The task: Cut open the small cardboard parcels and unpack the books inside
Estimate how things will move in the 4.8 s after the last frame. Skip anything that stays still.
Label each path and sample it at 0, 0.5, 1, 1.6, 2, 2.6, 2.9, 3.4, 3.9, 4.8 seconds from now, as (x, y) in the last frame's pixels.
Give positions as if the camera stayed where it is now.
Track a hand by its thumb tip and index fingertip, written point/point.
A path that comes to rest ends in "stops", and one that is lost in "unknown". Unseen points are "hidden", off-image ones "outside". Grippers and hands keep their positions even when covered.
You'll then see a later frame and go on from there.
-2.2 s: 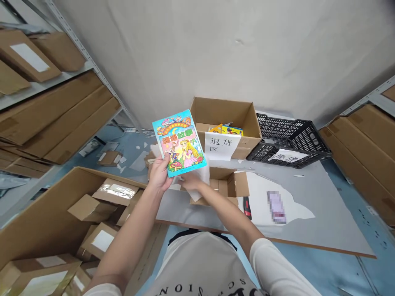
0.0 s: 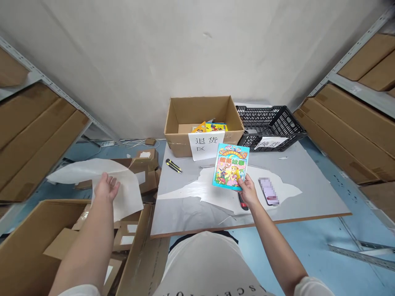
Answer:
turquoise illustrated children's book: (231, 167) (220, 174) (210, 183) (217, 185) (217, 183) (218, 180) (217, 180) (218, 178) (223, 118) hidden
right hand: (238, 179)/(238, 173) (230, 186)/(228, 179) (214, 213)/(211, 194) (233, 195)/(228, 188) unknown

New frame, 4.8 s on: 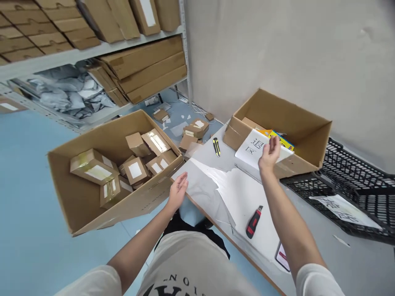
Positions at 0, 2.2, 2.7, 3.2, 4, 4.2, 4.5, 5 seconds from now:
small cardboard parcel with yellowish tape and white labels: (94, 168) (81, 162) (72, 157) (65, 153) (210, 181) (230, 191) (244, 199) (240, 197)
left hand: (188, 181)/(187, 174) (85, 178)/(80, 171) (75, 173)/(67, 163) (68, 167)/(67, 155) (200, 179)/(204, 165) (218, 187)/(220, 173) (231, 195)/(231, 181) (229, 194)/(228, 180)
right hand: (269, 144)/(277, 136) (104, 169)/(102, 158) (93, 158)/(91, 147) (92, 148)/(104, 138) (222, 191)/(234, 181) (239, 201)/(249, 193) (250, 209)/(256, 201) (243, 207)/(255, 200)

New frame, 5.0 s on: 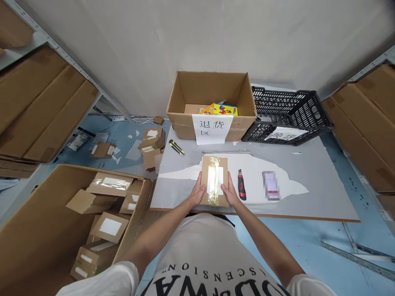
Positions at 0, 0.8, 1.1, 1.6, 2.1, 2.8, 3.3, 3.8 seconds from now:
left hand: (206, 184)/(200, 171) (203, 152)/(209, 153) (206, 152)/(210, 157) (193, 178)/(193, 171) (192, 186)/(189, 177) (196, 191)/(193, 177) (192, 182)/(192, 171) (194, 179)/(194, 171)
right hand: (223, 185)/(230, 172) (244, 204)/(234, 201) (242, 200)/(234, 200) (235, 174)/(238, 164) (232, 174)/(236, 165) (227, 197)/(228, 189) (232, 186)/(230, 184) (230, 177)/(228, 178)

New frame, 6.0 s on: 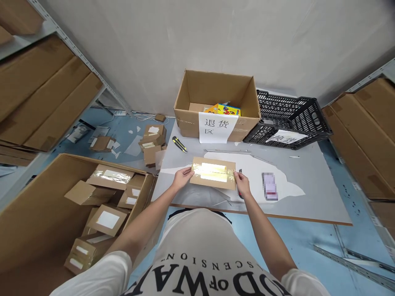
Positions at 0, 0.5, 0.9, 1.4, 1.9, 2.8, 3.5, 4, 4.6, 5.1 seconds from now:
left hand: (194, 173)/(192, 168) (190, 177)/(192, 171) (191, 188)/(194, 174) (192, 189)/(194, 174) (194, 184)/(195, 174) (195, 171)/(196, 172) (191, 188)/(193, 174) (194, 189)/(194, 177) (194, 171)/(194, 164) (195, 173)/(193, 166)
right hand: (235, 173)/(233, 174) (236, 186)/(236, 179) (230, 194)/(232, 180) (230, 200)/(231, 183) (230, 191)/(228, 183) (232, 172)/(231, 179) unknown

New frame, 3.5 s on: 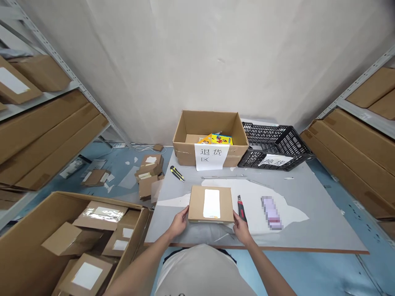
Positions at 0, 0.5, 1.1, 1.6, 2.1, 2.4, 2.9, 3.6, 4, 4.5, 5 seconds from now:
red and black utility knife: (242, 210) (242, 210) (242, 210) (242, 210) (242, 210) (242, 210) (239, 209) (239, 207) (237, 205) (226, 182) (185, 197)
left hand: (190, 221)/(191, 205) (193, 222)/(193, 208) (192, 201)/(192, 193) (193, 203)/(192, 196) (193, 201)/(191, 195) (192, 203)/(190, 196) (191, 202)/(188, 194) (207, 223)/(210, 209) (206, 223)/(209, 210) (206, 223)/(210, 208) (203, 219)/(210, 209)

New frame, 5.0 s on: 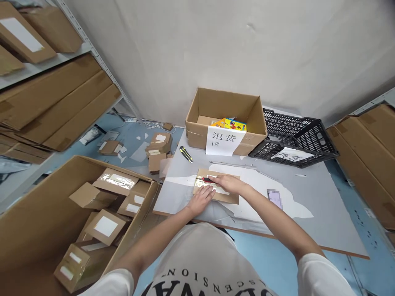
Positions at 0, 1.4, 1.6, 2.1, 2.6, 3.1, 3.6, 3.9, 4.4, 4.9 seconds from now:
red and black utility knife: (210, 180) (220, 184) (237, 186) (253, 191) (258, 198) (252, 201) (252, 201) (253, 205) (253, 212) (253, 222)
left hand: (209, 200)/(216, 192) (209, 199)/(216, 193) (209, 199)/(216, 192) (209, 199)/(215, 193) (211, 199)/(217, 193) (214, 202)/(212, 176) stops
right hand: (215, 185)/(208, 178) (230, 188)/(219, 184) (249, 190)/(235, 187) (270, 197)/(250, 191) (263, 206)/(260, 195) (254, 205)/(253, 195) (255, 205)/(253, 195) (257, 209)/(253, 199) (258, 218)/(253, 207) (258, 227)/(253, 216)

